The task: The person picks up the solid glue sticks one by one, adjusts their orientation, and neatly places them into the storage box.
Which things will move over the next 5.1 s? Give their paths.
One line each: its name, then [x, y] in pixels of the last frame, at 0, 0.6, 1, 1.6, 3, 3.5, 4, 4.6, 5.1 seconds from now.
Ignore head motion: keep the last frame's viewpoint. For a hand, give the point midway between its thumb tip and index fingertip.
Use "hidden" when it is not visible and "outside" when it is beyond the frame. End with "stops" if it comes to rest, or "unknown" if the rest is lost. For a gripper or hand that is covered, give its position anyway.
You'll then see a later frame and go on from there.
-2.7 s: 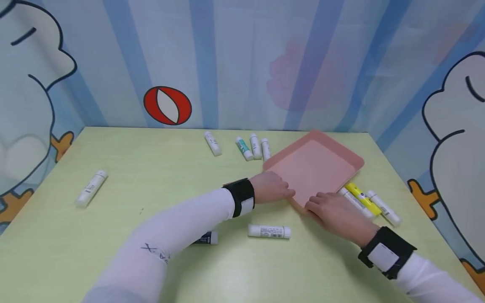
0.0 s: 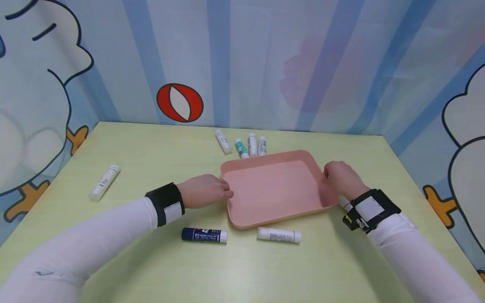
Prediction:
pink plastic tray: [278, 188] [267, 188] [260, 187] [256, 188] stops
left hand: [227, 196] [215, 189] [210, 185] [207, 184] [208, 179] stops
right hand: [320, 179] [311, 185] [305, 189] [300, 191] [300, 191] [323, 174] [349, 193] [352, 208] [348, 208]

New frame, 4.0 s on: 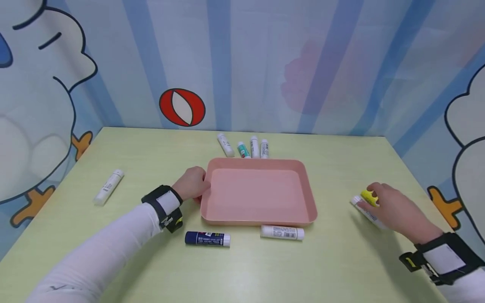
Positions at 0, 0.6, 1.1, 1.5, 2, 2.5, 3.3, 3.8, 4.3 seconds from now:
white glue stick: [368, 211] [367, 211] [363, 212] [351, 197] [305, 186] [277, 189] [261, 193] [255, 184] [251, 167]
left hand: [210, 182] [210, 182] [210, 182] [211, 183] [214, 163] [242, 176] [246, 194] [239, 188] [248, 172]
right hand: [352, 195] [356, 210] [352, 210] [339, 197] [297, 187] [272, 190] [258, 193] [259, 177] [263, 159]

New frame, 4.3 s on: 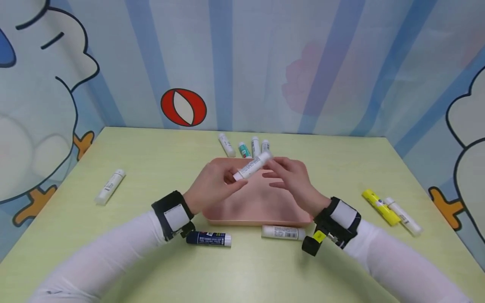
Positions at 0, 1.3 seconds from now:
white glue stick: [252, 167] [265, 165]
left hand: [250, 172] [211, 164]

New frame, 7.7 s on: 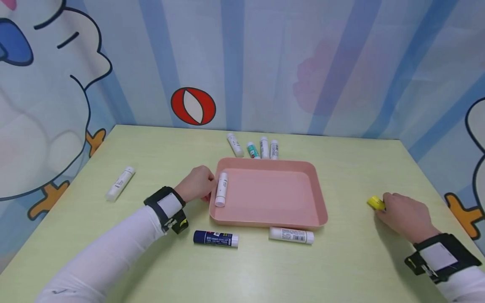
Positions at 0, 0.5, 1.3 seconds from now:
yellow glue stick: [385, 210] [365, 195] [304, 169]
left hand: [218, 183] [220, 183] [232, 157]
right hand: [372, 208] [349, 189] [298, 161]

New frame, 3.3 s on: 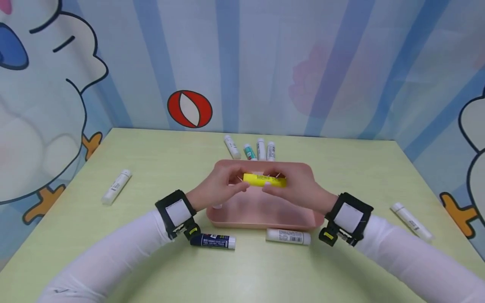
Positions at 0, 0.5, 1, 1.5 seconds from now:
left hand: [253, 179] [251, 181] [246, 174] [217, 164]
right hand: [261, 181] [262, 186] [256, 183] [250, 175]

